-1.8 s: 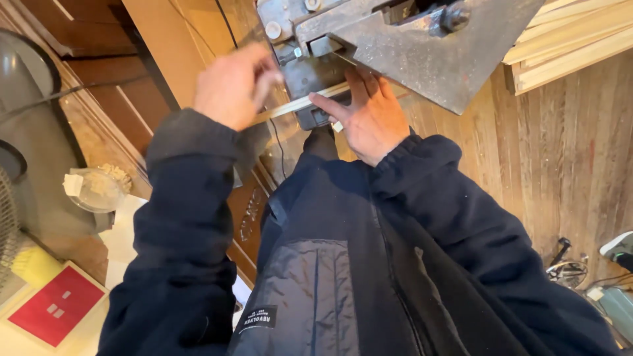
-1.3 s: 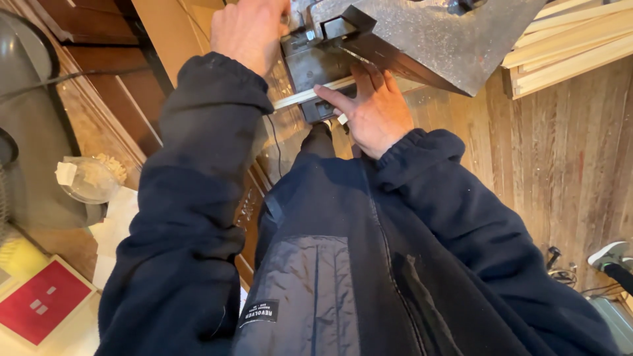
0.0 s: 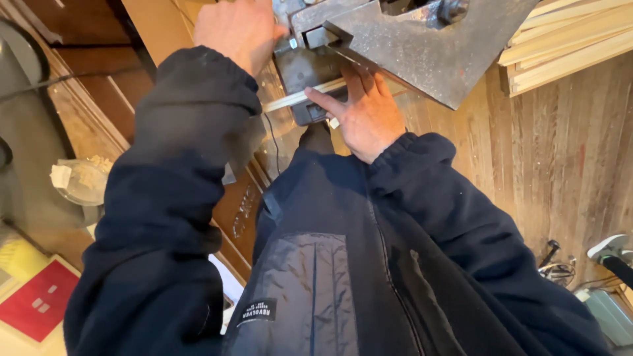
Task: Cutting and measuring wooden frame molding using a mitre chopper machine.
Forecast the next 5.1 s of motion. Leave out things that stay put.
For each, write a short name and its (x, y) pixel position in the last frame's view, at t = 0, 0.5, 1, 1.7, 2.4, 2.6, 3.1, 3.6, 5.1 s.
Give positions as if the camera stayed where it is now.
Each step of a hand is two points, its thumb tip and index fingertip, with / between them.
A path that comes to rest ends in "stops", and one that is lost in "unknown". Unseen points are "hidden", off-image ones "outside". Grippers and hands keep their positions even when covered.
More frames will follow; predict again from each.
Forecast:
long pale wooden molding strip: (326, 88) (325, 89) (324, 85) (326, 96) (301, 105) (296, 109) (288, 113) stops
left hand: (282, 29)/(263, 14) (278, 30)/(265, 23) (230, 71)/(227, 38) (284, 164)/(283, 148) (208, 132)/(192, 122) (211, 128)/(201, 123) (215, 125)/(207, 123) (218, 123)/(207, 120) (223, 121)/(216, 115)
right hand: (341, 112)/(309, 86) (331, 115)/(307, 87) (331, 114)/(307, 84) (332, 121)/(304, 97) (337, 120)/(309, 104) (338, 118)/(306, 107) (327, 122)/(294, 111) (323, 124)/(292, 112) (320, 124)/(288, 111)

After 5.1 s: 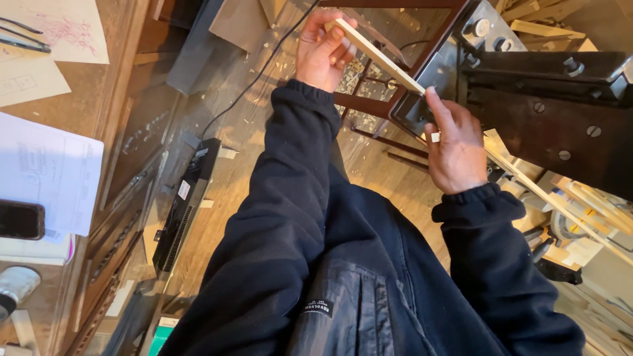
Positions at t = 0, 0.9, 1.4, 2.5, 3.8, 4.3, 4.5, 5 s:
long pale wooden molding strip: (417, 89) (446, 103) (462, 97) (471, 100) (464, 99) (455, 101) (455, 97) (449, 97)
left hand: (335, 32)/(333, 19) (298, 30)/outside (472, 92)/(486, 65) (453, 100)/(451, 96) (452, 98)/(448, 96) (451, 97)/(448, 95) (461, 53)/(462, 46) (484, 32)/(502, 18)
right hand: (428, 128)/(429, 92) (446, 127)/(460, 100) (458, 124)/(476, 104) (471, 124)/(495, 101) (461, 123)/(482, 95) (451, 125)/(468, 97) (454, 123)/(471, 98) (450, 120)/(466, 99)

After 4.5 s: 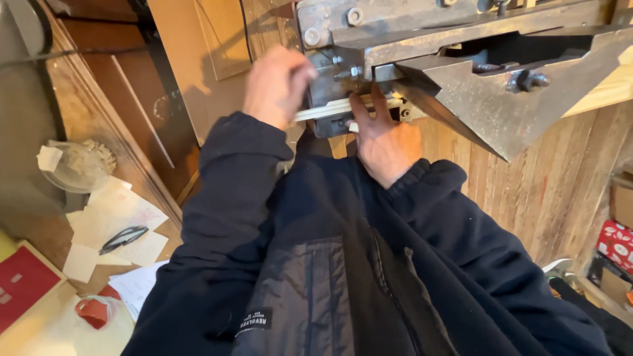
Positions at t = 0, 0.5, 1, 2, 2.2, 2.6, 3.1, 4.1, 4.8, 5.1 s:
left hand: (312, 77)/(310, 69) (314, 48)/(313, 31) (328, 89)/(314, 81) (338, 112)/(336, 96) (338, 113)/(337, 98) (338, 111)/(336, 98) (337, 112)/(335, 97) (336, 111)/(333, 98) (335, 110)/(332, 96) (312, 76)/(309, 68)
right hand: (355, 126)/(353, 95) (351, 124)/(354, 96) (355, 125)/(353, 96) (355, 139)/(354, 94) (354, 136)/(352, 95) (350, 128)/(353, 95) (351, 124)/(364, 90) (348, 120)/(364, 86) (339, 138)/(349, 95) (342, 142)/(350, 97)

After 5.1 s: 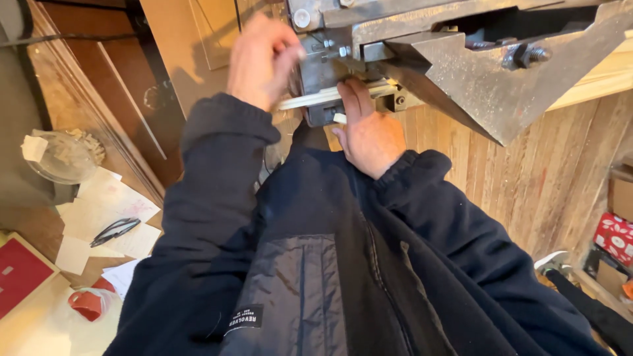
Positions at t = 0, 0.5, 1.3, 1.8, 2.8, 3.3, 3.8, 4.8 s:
long pale wooden molding strip: (330, 95) (331, 95) (350, 91) (350, 93) (349, 87) (349, 89) (348, 91) (351, 85)
left hand: (304, 62)/(301, 54) (311, 27)/(286, 13) (336, 93)/(334, 87) stops
right hand: (336, 132)/(345, 85) (337, 133)/(345, 86) (352, 119)/(368, 77) (348, 115)/(366, 79) (343, 110)/(365, 73) (346, 108)/(364, 73) (344, 114)/(364, 75) (348, 112)/(365, 70)

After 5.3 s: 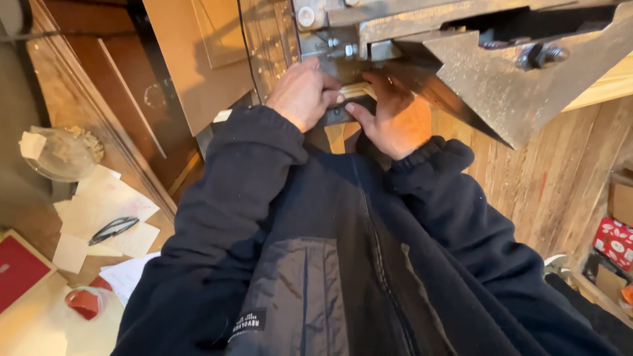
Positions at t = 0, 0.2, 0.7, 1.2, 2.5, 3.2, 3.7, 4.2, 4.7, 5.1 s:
long pale wooden molding strip: (353, 91) (352, 90) (347, 92) (334, 95) (345, 93) (351, 92) (338, 94) (333, 93) (333, 93) (343, 91)
left hand: (339, 94)/(338, 85) (339, 95)/(339, 85) (340, 96)/(339, 87) (296, 43)/(293, 39) (337, 94)/(336, 91) (337, 94)/(335, 90) (335, 94)/(333, 88) (328, 100)/(324, 91) stops
right hand: (350, 107)/(367, 73) (349, 109)/(367, 73) (343, 137)/(355, 89) (338, 132)/(350, 85) (345, 134)/(353, 87) (358, 120)/(363, 79) (335, 134)/(347, 85) (335, 134)/(347, 84) (338, 129)/(345, 85) (339, 124)/(364, 78)

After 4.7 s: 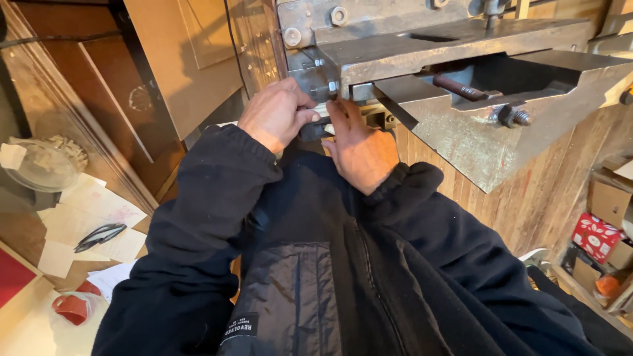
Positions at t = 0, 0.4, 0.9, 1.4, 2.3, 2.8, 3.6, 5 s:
long pale wooden molding strip: (321, 110) (331, 108) (333, 108) (332, 109) (340, 106) (339, 106) (339, 108) (335, 109)
right hand: (326, 145)/(333, 103) (327, 140)/(352, 96) (327, 129)/(355, 90) (326, 122)/(354, 89) (341, 171)/(350, 160) (353, 155)/(348, 128) (339, 121)/(361, 88) (337, 127)/(353, 91)

